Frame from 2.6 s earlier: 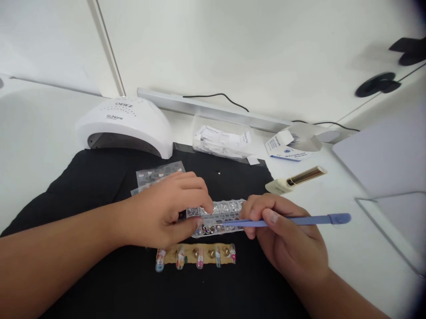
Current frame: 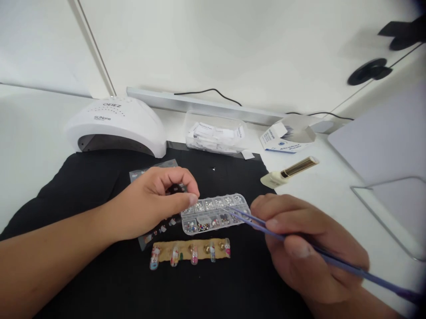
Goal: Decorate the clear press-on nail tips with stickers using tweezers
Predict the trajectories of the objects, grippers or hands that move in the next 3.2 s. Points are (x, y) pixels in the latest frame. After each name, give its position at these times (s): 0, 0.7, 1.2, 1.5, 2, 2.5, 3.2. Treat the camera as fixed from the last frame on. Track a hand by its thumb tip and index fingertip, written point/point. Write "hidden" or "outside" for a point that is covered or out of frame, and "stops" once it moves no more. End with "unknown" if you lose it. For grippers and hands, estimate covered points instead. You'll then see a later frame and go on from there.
blue tweezers: hidden (299, 220) (299, 229) (292, 233) (288, 233) (287, 231) (288, 229)
clear rhinestone compartment box: (215, 214) (215, 214) (222, 210) (220, 210) (220, 210) (219, 210) (223, 209)
left hand: (197, 199)/(193, 205) (187, 228)/(205, 218) (191, 206)/(204, 200) (191, 206)/(204, 200) (191, 206)/(206, 198) (192, 206)/(205, 199) (194, 220)/(194, 230)

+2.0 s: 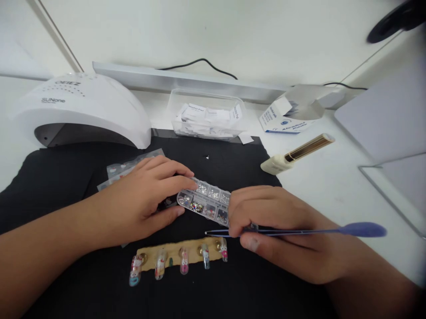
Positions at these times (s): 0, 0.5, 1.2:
left hand: (181, 202)/(197, 192) (181, 201)/(197, 193) (183, 219)/(184, 229)

